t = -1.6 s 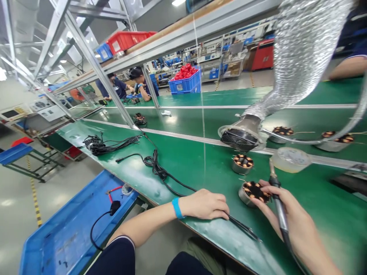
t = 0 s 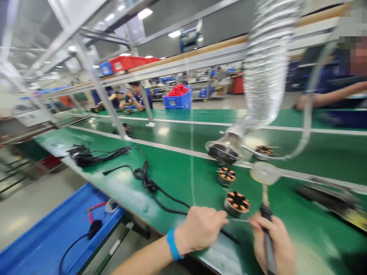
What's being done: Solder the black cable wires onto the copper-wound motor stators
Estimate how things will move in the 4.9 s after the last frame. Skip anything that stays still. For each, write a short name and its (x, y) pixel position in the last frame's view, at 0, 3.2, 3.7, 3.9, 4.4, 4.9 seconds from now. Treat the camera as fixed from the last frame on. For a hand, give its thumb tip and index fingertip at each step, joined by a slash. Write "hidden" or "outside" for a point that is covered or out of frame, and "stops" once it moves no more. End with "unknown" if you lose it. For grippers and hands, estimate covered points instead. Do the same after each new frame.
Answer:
soldering iron: (267, 225) hidden hidden (275, 223) hidden hidden
thin silver solder wire: (193, 183) (208, 154) (208, 154) (208, 154) hidden (333, 199)
pair of copper-wound stators: hidden (219, 138) (195, 141) (182, 147) (229, 227) (337, 236)
left hand: (227, 224)/(225, 220) (226, 146)/(225, 142) (200, 148)/(197, 143) (185, 157)/(183, 152) (234, 265)/(234, 256) outside/(344, 269)

